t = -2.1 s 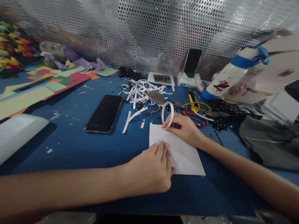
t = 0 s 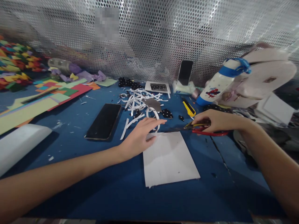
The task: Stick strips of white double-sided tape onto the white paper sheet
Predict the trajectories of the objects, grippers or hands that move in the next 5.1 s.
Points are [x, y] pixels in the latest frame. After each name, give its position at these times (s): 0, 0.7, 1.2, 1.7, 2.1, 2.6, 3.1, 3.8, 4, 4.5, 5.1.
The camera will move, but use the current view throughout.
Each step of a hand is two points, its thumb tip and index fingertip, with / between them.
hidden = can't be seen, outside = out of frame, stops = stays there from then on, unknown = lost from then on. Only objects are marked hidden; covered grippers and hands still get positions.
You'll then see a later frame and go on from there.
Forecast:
white double-sided tape roll: [153, 119] [154, 118] [152, 119] [149, 115] [153, 124] [154, 124] [171, 121] [175, 153] [177, 158] stops
yellow-handled scissors: [188, 128] [176, 131] [177, 131] [183, 122] [181, 115] [183, 114] stops
red-handled scissors: [214, 132] [198, 135] [198, 135] [204, 129] [202, 126] [201, 121] stops
left hand: [153, 135]/[167, 123] [155, 135]/[168, 124] [154, 134]/[167, 123] [155, 135]/[165, 119] [160, 138]/[168, 125] [165, 152]/[170, 130] [168, 162]/[175, 139] [160, 211]/[158, 182] [159, 213]/[161, 185] [158, 211]/[163, 186] [158, 210]/[166, 183]
right hand: [198, 132]/[192, 128] [185, 135]/[184, 134] [185, 135]/[185, 132] [189, 131]/[186, 121] [180, 122]/[176, 119] [161, 139]/[158, 148] [162, 143]/[162, 133] [167, 168]/[166, 160] stops

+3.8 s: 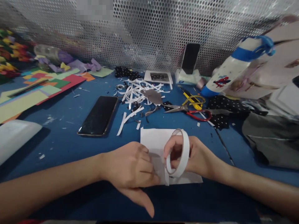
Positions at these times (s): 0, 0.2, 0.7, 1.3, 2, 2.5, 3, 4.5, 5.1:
white double-sided tape roll: [178, 153] [180, 157] [181, 158] [181, 159] [182, 131] [172, 120] [164, 118] [158, 122] [161, 115]
left hand: [159, 221]/[157, 184] [158, 222]/[161, 188] [157, 220]/[163, 188] [157, 218]/[166, 185] [160, 211]/[165, 188] [159, 211]/[165, 189] [162, 210]/[165, 189] [160, 167]/[162, 156] [160, 167]/[163, 153]
right hand: [168, 169]/[167, 160] [168, 167]/[167, 160] [168, 168]/[167, 161] [168, 167]/[167, 162] [172, 151]/[170, 150] [172, 137]/[163, 140] [161, 134]/[154, 136] [161, 137]/[155, 135] [161, 130]/[156, 131]

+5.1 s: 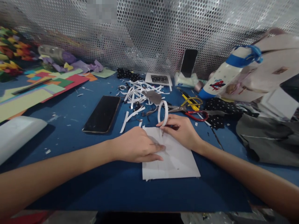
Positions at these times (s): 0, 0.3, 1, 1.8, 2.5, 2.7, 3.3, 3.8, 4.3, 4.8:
white double-sided tape roll: [163, 114] [160, 114] [159, 114] [161, 113] [164, 118] [163, 119] [153, 157] [152, 159] [151, 166] [151, 166]
white paper sheet: [169, 152] [169, 152] [169, 152] [169, 152] [169, 152] [170, 157] stops
left hand: [162, 160]/[164, 149] [161, 161]/[164, 149] [161, 141]/[159, 134] [162, 142]/[162, 136] [160, 141]/[159, 139] [164, 139]/[161, 137] [165, 137]/[165, 139] [164, 139]/[165, 140] [162, 144]/[166, 146] [162, 144]/[165, 145]
right hand: [162, 127]/[158, 129] [160, 127]/[157, 129] [162, 127]/[158, 130] [164, 127]/[164, 130] [168, 134]/[165, 133] [168, 135]/[163, 136] [167, 140]/[164, 139] [166, 136]/[163, 139] [164, 138]/[163, 140] [167, 140]/[164, 140]

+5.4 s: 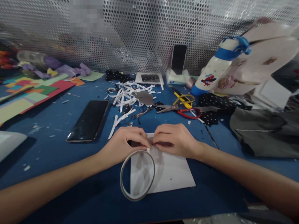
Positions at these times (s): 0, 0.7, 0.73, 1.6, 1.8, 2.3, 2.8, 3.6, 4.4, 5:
white double-sided tape roll: [137, 175] [137, 176] [138, 176] [137, 178] [138, 178] [137, 178] [137, 179] [137, 179] [138, 184] [139, 182]
right hand: [156, 142]/[155, 146] [155, 143]/[152, 144] [155, 144]/[152, 144] [156, 139]/[154, 139] [155, 142]/[153, 142] [153, 144]/[152, 145] [155, 143]/[156, 145] [154, 146]/[152, 146] [162, 143]/[158, 151] [154, 147]/[151, 149]

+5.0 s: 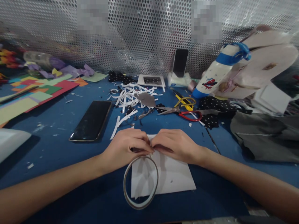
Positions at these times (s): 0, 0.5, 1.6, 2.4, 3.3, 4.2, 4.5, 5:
white double-sided tape roll: [141, 182] [143, 187] [144, 169] [143, 169] [142, 178] [142, 178] [142, 177] [144, 173]
left hand: [152, 153]/[156, 154] [153, 156]/[153, 157] [153, 144]/[154, 146] [152, 145]/[155, 147] [152, 153]/[156, 153] [151, 153]/[155, 154] [151, 151]/[155, 152] [153, 148]/[155, 149]
right hand: [156, 148]/[153, 150] [160, 142]/[155, 143] [156, 144]/[156, 137] [157, 146]/[152, 141] [157, 148]/[151, 144] [158, 145]/[153, 141] [161, 144]/[158, 146] [200, 148]/[187, 140]

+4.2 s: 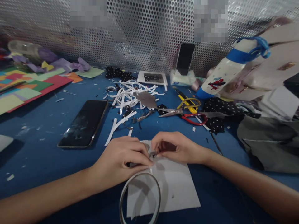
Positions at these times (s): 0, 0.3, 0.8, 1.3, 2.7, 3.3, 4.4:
white double-sided tape roll: [140, 200] [141, 200] [143, 194] [135, 189] [161, 133] [162, 130] [161, 126]
white paper sheet: [161, 175] [161, 175] [161, 175] [161, 175] [161, 182] [162, 179] [161, 178]
left hand: [152, 166]/[155, 169] [152, 165]/[156, 166] [154, 163]/[156, 163] [148, 164]/[154, 167] [151, 161]/[147, 155] [150, 164]/[149, 150] [146, 167]/[148, 162]
right hand: [159, 156]/[154, 153] [163, 157]/[160, 160] [209, 163]/[194, 153] [160, 192]/[156, 197] [159, 148]/[152, 151] [157, 150]/[154, 149] [157, 146]/[154, 145]

